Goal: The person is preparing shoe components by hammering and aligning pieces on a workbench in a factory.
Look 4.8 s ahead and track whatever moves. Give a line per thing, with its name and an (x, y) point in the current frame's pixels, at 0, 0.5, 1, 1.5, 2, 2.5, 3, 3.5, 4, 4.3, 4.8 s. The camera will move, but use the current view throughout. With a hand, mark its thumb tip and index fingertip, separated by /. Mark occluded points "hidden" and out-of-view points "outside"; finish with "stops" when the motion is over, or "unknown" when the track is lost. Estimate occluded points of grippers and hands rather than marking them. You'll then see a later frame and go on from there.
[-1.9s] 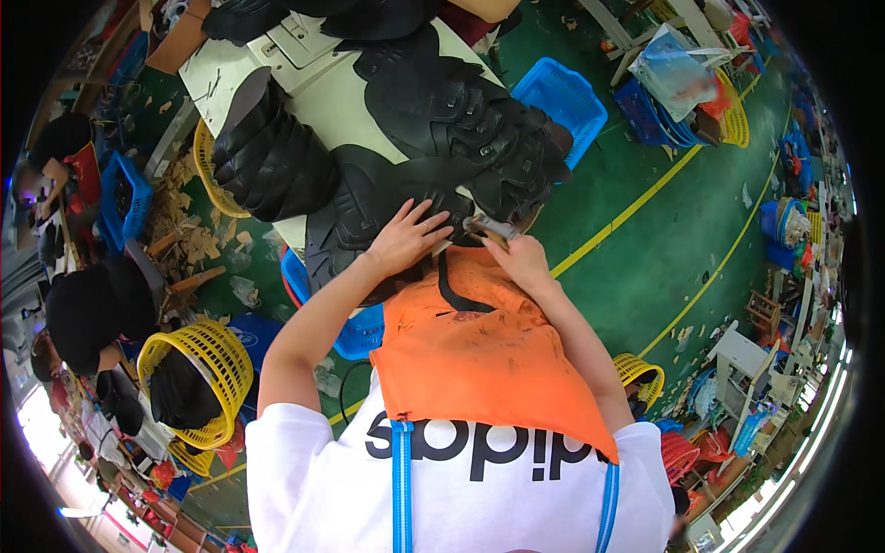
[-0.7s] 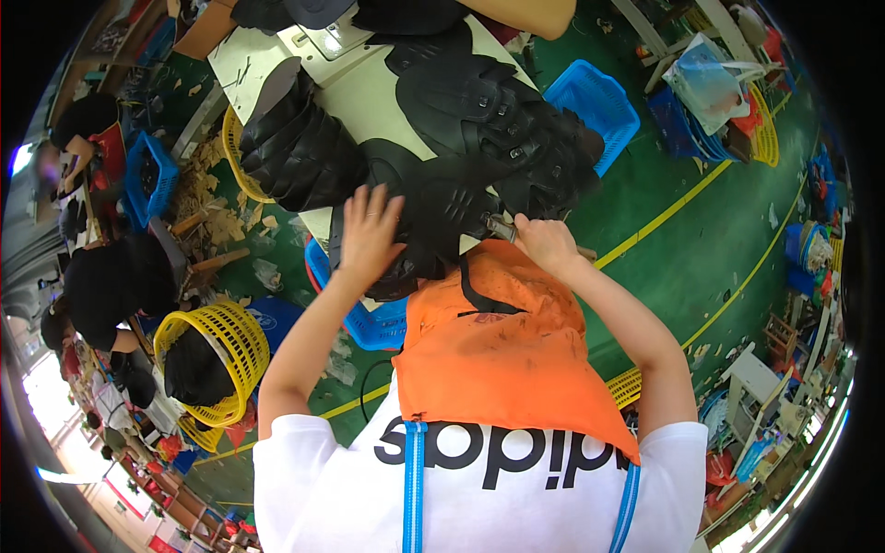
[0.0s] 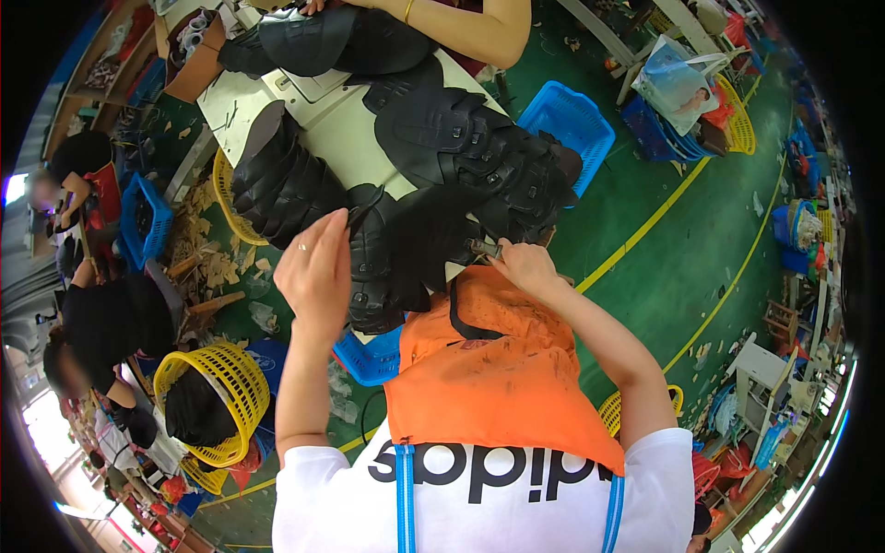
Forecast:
wooden-handled hammer: (498, 252) (504, 252) (509, 245) (501, 240) (488, 232) (494, 247) (485, 250) (477, 240) (478, 234) (478, 235) (495, 246)
black shoe upper: (422, 235) (428, 212) (429, 214) (426, 213) (427, 212) (430, 212) (429, 216) (425, 218) (425, 218) hidden hidden
black shoe upper: hidden (362, 249) (362, 249) (362, 249) (362, 249) (362, 249) (362, 249) (362, 249) (360, 250) (385, 223) (413, 224)
left hand: (343, 233)/(347, 214) (455, 270)/(466, 251) (457, 278)/(472, 259) (442, 272)/(454, 244) (442, 272)/(455, 248) (438, 272)/(449, 247) (446, 275)/(454, 252) (371, 293)/(377, 259) (353, 271)/(367, 251) (318, 240)/(327, 209) (428, 261)/(434, 237)
right hand: (494, 260)/(508, 251) (495, 257)/(510, 249) (499, 254)/(513, 244) (489, 251)/(507, 245) (475, 245)/(494, 244) (484, 257)/(500, 248) (482, 262)/(498, 255) (475, 250)/(492, 246) (476, 245)/(494, 241) (477, 245)/(494, 242) (482, 254)/(502, 251)

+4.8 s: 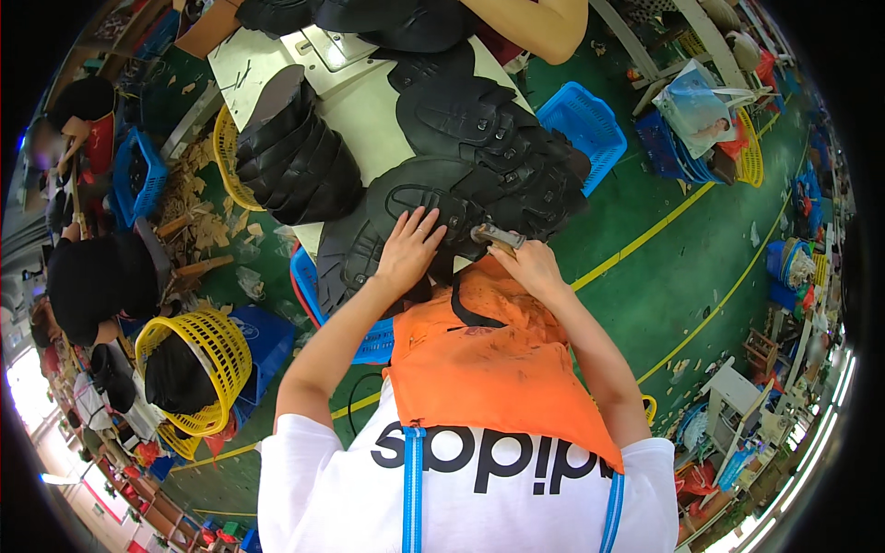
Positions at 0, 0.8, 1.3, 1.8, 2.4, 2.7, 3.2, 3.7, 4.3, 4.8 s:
wooden-handled hammer: (503, 243) (490, 225) (502, 223) (483, 241) (498, 246) (483, 233) (480, 230) (479, 232) (497, 236) (489, 235)
black shoe upper: (359, 252) (359, 252) (359, 252) (359, 252) (359, 252) (372, 261) (368, 257) (377, 244) (430, 204) (428, 204)
left hand: (433, 249)/(443, 226) (441, 252)/(454, 232) (458, 233)/(463, 197) (460, 235)/(468, 200) (364, 310)/(362, 249) (361, 306)/(373, 278) (355, 300)/(366, 285) (311, 263)/(323, 236) (442, 251)/(461, 229) (446, 253)/(465, 236)
right hand: (490, 250)/(509, 249) (482, 229)/(499, 223) (486, 230)/(506, 223) (480, 244)/(501, 239) (489, 250)/(503, 246) (476, 242)/(495, 239) (474, 239)/(492, 238) (472, 239)/(488, 237) (491, 245)/(505, 240) (485, 246)/(500, 242)

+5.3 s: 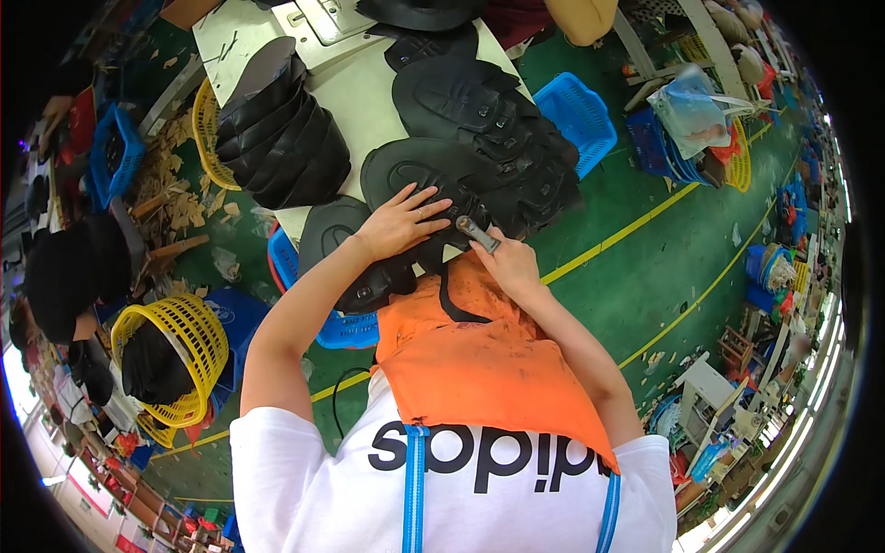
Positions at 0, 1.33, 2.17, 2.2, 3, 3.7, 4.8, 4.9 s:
wooden-handled hammer: (483, 238) (499, 239) (557, 231) (558, 228) (522, 244) (527, 184) (531, 237) (532, 231)
black shoe upper: (420, 189) (441, 205) hidden hidden hidden hidden hidden hidden
large stack of black shoe uppers: (488, 134) (495, 149) (490, 152) (491, 151) (486, 163) (475, 167) (494, 154) (464, 139)
left hand: (424, 238)/(448, 222) (418, 195)/(407, 153) (432, 104)/(409, 65) (436, 107)/(413, 66) (461, 138)/(455, 90) (445, 153)/(432, 166) (417, 156)/(407, 126) (342, 215)/(322, 198)
right hand: (478, 243)/(495, 243) (491, 230)/(481, 223) (574, 201)/(568, 201) (574, 203)/(568, 202) (538, 214)/(531, 214) (509, 160)/(528, 167) (526, 204)/(528, 204) (531, 196)/(533, 197)

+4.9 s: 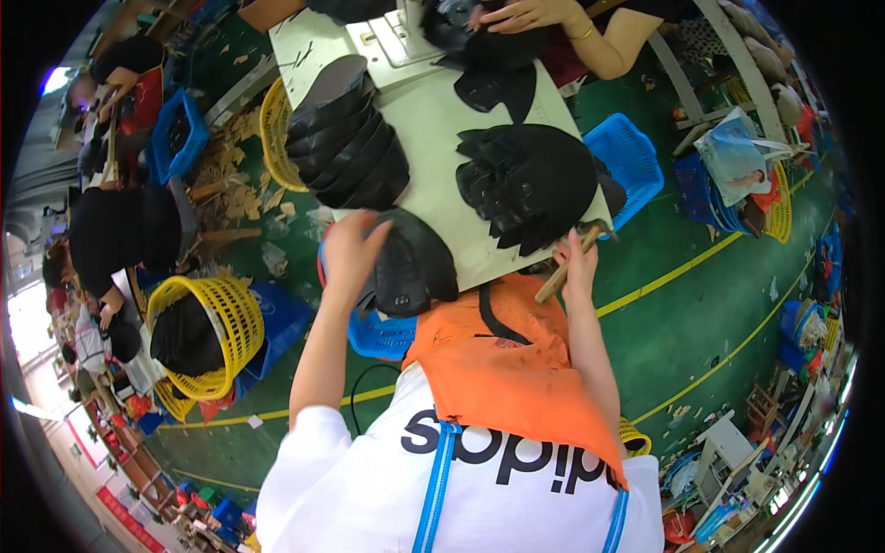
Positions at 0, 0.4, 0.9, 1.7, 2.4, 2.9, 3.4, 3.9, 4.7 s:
wooden-handled hammer: (568, 263) (559, 217) (532, 276) (565, 277) (529, 254) (505, 269) (507, 254) (516, 254) (507, 257)
small stack of black shoe uppers: (407, 270) (414, 266) (394, 264) (385, 267) stops
black shoe upper: (407, 257) (410, 256) (380, 257) (446, 237) (465, 228) (454, 235) (459, 233) hidden hidden
black shoe upper: hidden hidden hidden (380, 265) (380, 265) (380, 265) (384, 262) (448, 242) (452, 234)
left hand: (390, 229)/(374, 211) (387, 274)/(358, 268) (336, 278)/(328, 277) (413, 265)/(387, 252) (488, 272)/(497, 253) (480, 275)/(493, 256) (412, 285)/(405, 258) (479, 273)/(477, 248) (468, 276)/(478, 254)
right hand: (570, 229)/(571, 230) (557, 186)/(561, 188) (519, 274)/(523, 268) (555, 288)/(562, 275) (522, 269)/(535, 261) (510, 281)/(524, 276) (507, 267)/(521, 264) (512, 268)/(525, 260) (514, 265)/(523, 251)

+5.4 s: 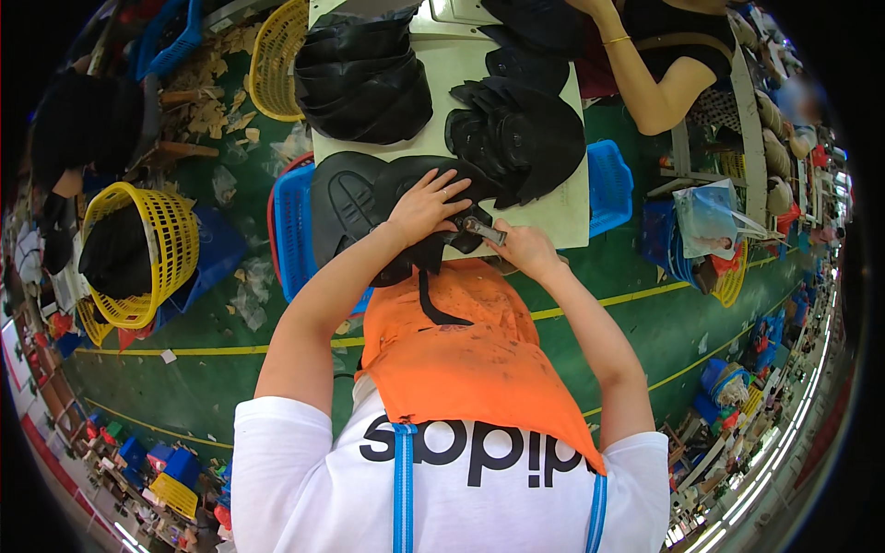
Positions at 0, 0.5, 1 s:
right hand: (487, 241)/(501, 232) (475, 252)/(490, 247) (473, 255)/(487, 253)

